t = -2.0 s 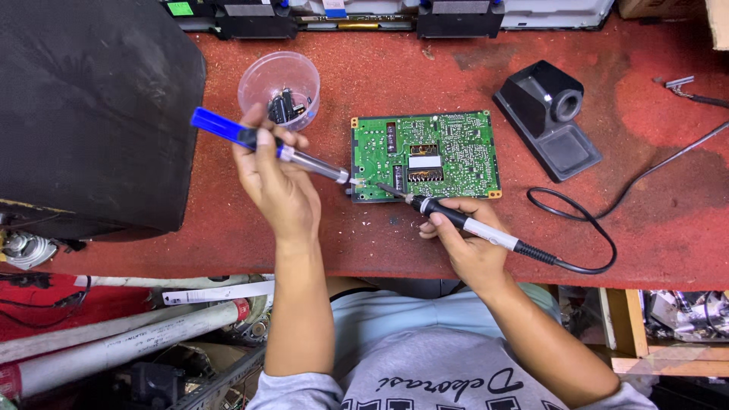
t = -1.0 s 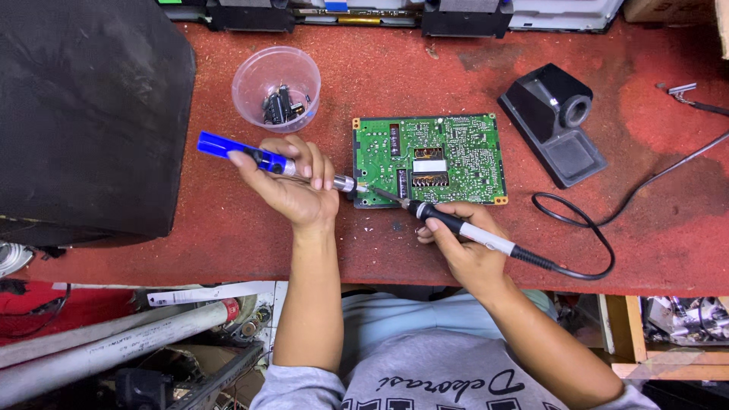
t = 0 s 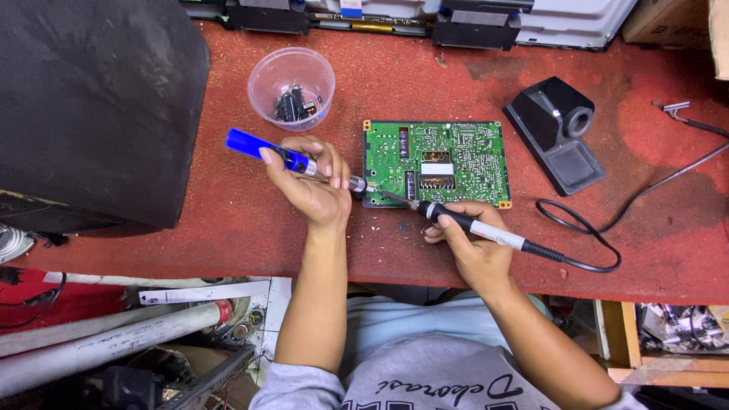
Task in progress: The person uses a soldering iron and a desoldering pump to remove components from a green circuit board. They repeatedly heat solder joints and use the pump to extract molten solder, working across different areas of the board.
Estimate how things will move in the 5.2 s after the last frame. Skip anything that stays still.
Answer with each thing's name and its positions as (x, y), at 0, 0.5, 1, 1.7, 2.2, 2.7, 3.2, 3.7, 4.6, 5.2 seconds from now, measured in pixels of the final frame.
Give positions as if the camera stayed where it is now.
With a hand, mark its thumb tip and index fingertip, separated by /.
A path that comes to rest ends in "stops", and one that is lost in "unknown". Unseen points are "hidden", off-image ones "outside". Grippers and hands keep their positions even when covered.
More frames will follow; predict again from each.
blue and silver desoldering pump: (305, 165) (308, 165) (313, 166) (381, 135) (357, 146) (298, 107) (329, 88) stops
black and white soldering iron: (472, 224) (469, 224) (469, 223) (507, 225) (494, 226) (570, 166) (545, 109) (538, 104) (556, 109) (564, 106)
left hand: (263, 155)/(315, 151) (269, 155)/(320, 153) (276, 154)/(327, 153) (391, 143)/(400, 128) (370, 146)/(365, 120) (275, 91)/(291, 70) (317, 69)/(330, 55) (321, 73)/(339, 58) (327, 77)/(335, 62) (317, 82)/(334, 62)
right hand: (440, 217)/(447, 207) (439, 215)/(447, 205) (439, 214)/(447, 205) (477, 210)/(483, 201) (461, 213)/(469, 203) (552, 146)/(547, 145) (519, 101)/(518, 110) (513, 97)/(511, 105) (533, 103)/(530, 111) (540, 97)/(537, 104)

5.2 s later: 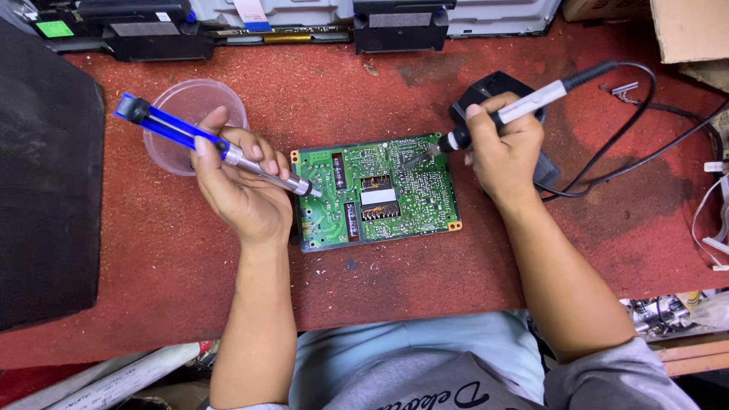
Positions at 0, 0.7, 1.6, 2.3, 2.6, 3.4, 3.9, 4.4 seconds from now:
blue and silver desoldering pump: (222, 149) (241, 179) (252, 270) (322, 279) (300, 264) (274, 223) (286, 218) (290, 218)
black and white soldering iron: (499, 116) (512, 241) (502, 263) (513, 264) (512, 265) (491, 257) stops
left hand: (199, 142)/(220, 110) (208, 177)/(236, 139) (152, 304)/(283, 284) (317, 277)/(231, 220) (279, 261)/(285, 208) (228, 233)/(257, 187) (244, 231)/(273, 188) (252, 231)/(280, 189)
right hand: (472, 108)/(470, 115) (470, 228)/(477, 222) (466, 250)/(477, 243) (461, 251)/(472, 250) (463, 251)/(473, 249) (442, 252)/(452, 246) stops

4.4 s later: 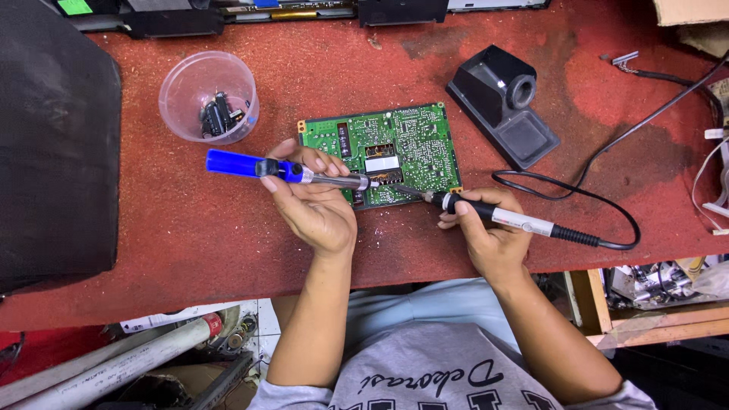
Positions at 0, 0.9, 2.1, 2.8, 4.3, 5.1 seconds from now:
blue and silver desoldering pump: (297, 172) (301, 172) (331, 162) (414, 159) (294, 163) (294, 164)
black and white soldering iron: (493, 213) (493, 216) (500, 215) (541, 212) (488, 218) (486, 218)
left hand: (262, 183)/(287, 144) (261, 184)/(298, 150) (311, 158)/(350, 151) (434, 160)/(430, 130) (293, 156)/(285, 119) (293, 158)/(287, 122)
right hand: (444, 210)/(453, 205) (445, 209)/(455, 204) (449, 209)/(459, 204) (510, 194)/(514, 190) (439, 215)/(450, 207) (438, 214)/(449, 206)

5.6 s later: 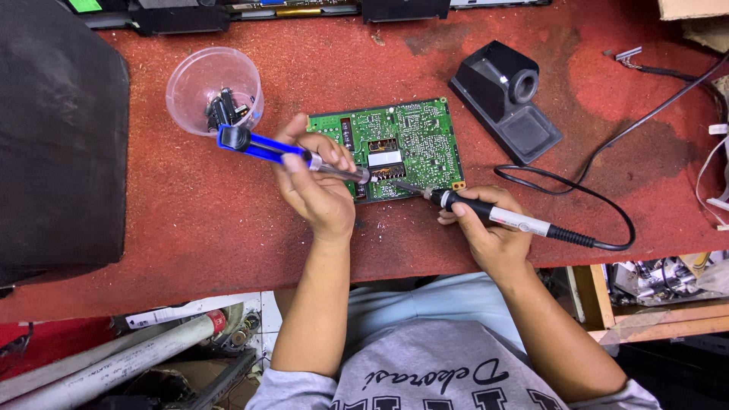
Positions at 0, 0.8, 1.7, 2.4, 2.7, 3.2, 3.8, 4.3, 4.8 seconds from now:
blue and silver desoldering pump: (301, 157) (292, 165) (264, 124) (250, 125) (272, 143) (278, 135) (295, 121) (282, 140) (280, 133)
black and white soldering iron: (490, 212) (491, 213) (520, 179) (555, 138) (554, 146) (553, 143) (509, 122) (515, 195) (498, 192)
green circuit board: (384, 154) (384, 154) (384, 154) (393, 116) (400, 134) (402, 127) (392, 147) stops
left hand: (287, 156)/(302, 118) (273, 153)/(225, 94) (286, 110)/(277, 101) (287, 116)/(281, 105) (302, 144)/(297, 137) (306, 137)/(301, 127) (312, 137)/(304, 138) (190, 120)/(305, 152) (230, 102)/(283, 115)
right hand: (442, 209)/(452, 200) (456, 205)/(465, 195) (489, 164)/(494, 157) (551, 117)/(536, 103) (555, 133)/(539, 120) (552, 126)/(533, 116) (487, 107)/(480, 106) (472, 184)/(476, 181) (457, 182)/(465, 179)

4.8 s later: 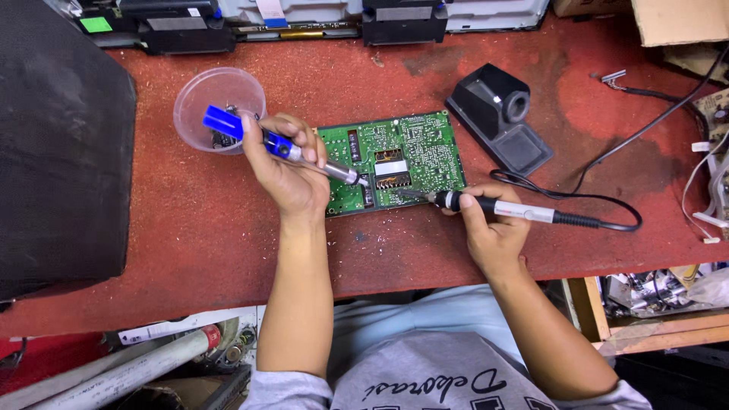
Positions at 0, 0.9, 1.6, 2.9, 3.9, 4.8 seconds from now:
blue and silver desoldering pump: (287, 149) (293, 153) (320, 146) (325, 142) (309, 146) (311, 160)
left hand: (241, 120)/(291, 133) (247, 127)/(296, 134) (301, 132)/(330, 116) (334, 128)/(298, 92) (317, 130)/(291, 98) (261, 147)/(321, 150)

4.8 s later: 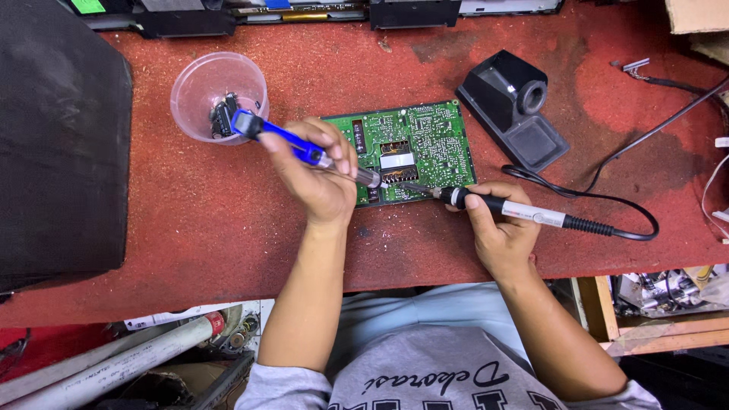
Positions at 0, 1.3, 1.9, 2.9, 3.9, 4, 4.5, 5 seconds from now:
blue and silver desoldering pump: (313, 154) (330, 159) (317, 181) (327, 153) (372, 150) (360, 150) (336, 152) (290, 151)
black and white soldering iron: (503, 206) (503, 208) (502, 207) (511, 207) (530, 206) (527, 207) (504, 205) (508, 196)
left hand: (260, 141)/(324, 144) (293, 133)/(285, 82) (289, 167)/(246, 85) (299, 148)/(356, 139) (394, 153)/(397, 126) (384, 152)/(391, 129) (356, 146)/(352, 123) (273, 139)/(280, 124)
right hand: (468, 195)/(475, 190) (471, 199)/(476, 192) (470, 197)/(475, 190) (471, 194)/(480, 191) (491, 190)/(499, 188) (488, 191)/(496, 188) (464, 195)/(472, 189) (471, 186)/(476, 183)

